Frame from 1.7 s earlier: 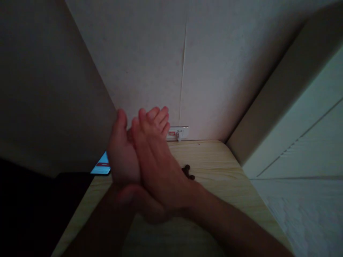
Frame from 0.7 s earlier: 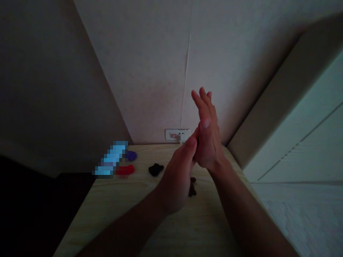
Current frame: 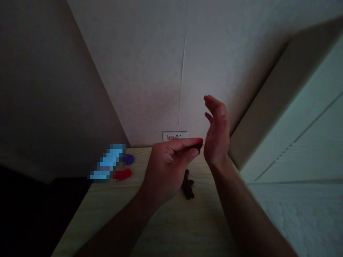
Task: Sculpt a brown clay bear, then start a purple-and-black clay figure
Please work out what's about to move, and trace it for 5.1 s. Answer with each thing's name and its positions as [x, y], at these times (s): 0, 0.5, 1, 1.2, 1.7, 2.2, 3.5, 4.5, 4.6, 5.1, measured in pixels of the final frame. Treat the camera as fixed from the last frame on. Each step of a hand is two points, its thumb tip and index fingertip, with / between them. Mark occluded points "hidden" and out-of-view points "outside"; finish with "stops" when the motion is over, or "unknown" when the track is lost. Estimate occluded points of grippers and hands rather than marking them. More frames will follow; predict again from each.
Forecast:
small piece of brown clay: [197, 148] [178, 131] [173, 130] [176, 132] [178, 130] [174, 131] [174, 126] [175, 130] [175, 130] [175, 127]
left hand: [202, 148]/[207, 139] [187, 135]/[179, 121] [180, 131]/[169, 118] [178, 133]/[166, 120] [179, 130]/[181, 131] [177, 132]/[181, 133] [176, 129]/[178, 128] [177, 127]/[175, 131] [176, 127]/[176, 133] [177, 128]/[176, 130]
right hand: [221, 110]/[205, 97] [186, 117]/[185, 117] [172, 137]/[177, 130] [175, 134]/[177, 132] [180, 126]/[179, 134] [171, 134]/[176, 135] [170, 136]/[174, 125] [169, 142]/[173, 128] [171, 140]/[173, 131] [176, 126]/[178, 118]

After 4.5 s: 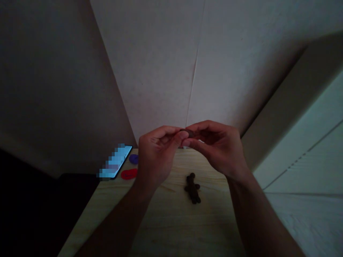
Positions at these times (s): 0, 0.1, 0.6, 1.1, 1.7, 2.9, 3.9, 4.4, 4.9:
small piece of brown clay: [188, 133] [188, 133] [187, 130] [187, 131] [186, 131] [185, 130] [182, 129] [185, 131] [181, 129]
left hand: [190, 130]/[187, 134] [189, 130]/[188, 136] [189, 131]/[187, 133] [188, 131]/[188, 130] [190, 134]/[187, 125] [185, 130]/[184, 131] [186, 129]/[186, 129] [189, 132]/[187, 130] [187, 133]/[181, 126]
right hand: [182, 145]/[186, 132] [184, 143]/[186, 134] [189, 129]/[190, 122] [182, 142]/[182, 132] [188, 134]/[186, 143] [184, 138]/[180, 129] [180, 137]/[183, 130] [187, 129]/[188, 139] [181, 132]/[182, 131]

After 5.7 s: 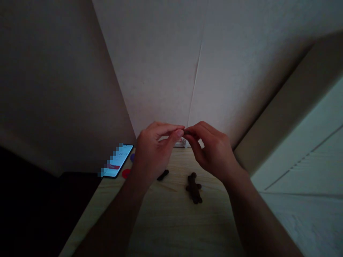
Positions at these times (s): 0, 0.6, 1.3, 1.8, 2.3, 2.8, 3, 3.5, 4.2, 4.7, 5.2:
small piece of brown clay: [186, 131] [188, 130] [188, 130] [184, 129] [185, 130] [187, 128] [187, 128] [182, 131] [187, 135] [183, 135] [165, 154]
left hand: [185, 130]/[187, 128] [189, 130]/[190, 131] [187, 131]/[189, 125] [182, 129]/[185, 131] [187, 128]/[189, 130] [188, 130]/[184, 121] [187, 131]/[190, 126] [184, 126]/[186, 129] [189, 130]/[189, 130] [177, 127]/[178, 123] [152, 118]/[174, 121]
right hand: [186, 136]/[182, 138] [189, 128]/[191, 131] [188, 135]/[185, 136] [185, 134]/[189, 132] [183, 136]/[183, 129] [187, 131]/[192, 125] [188, 129]/[193, 125] [185, 138]/[186, 132] [184, 141]/[177, 132] [183, 140]/[177, 136] [166, 158]/[153, 146]

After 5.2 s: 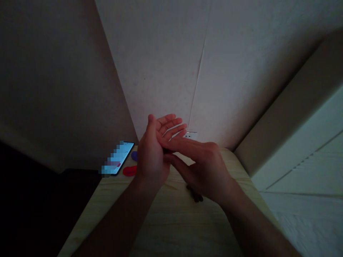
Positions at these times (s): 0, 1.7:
left hand: [153, 114]/[176, 118] [203, 133]/[211, 125]
right hand: [168, 155]/[155, 143] [186, 185]/[175, 107]

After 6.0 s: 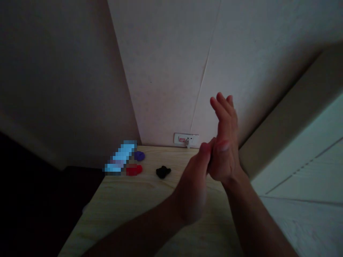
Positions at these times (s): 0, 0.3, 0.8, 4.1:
right hand: [224, 148]/[211, 99] [237, 122]/[230, 97] [264, 114]/[237, 104] [196, 175]/[183, 115]

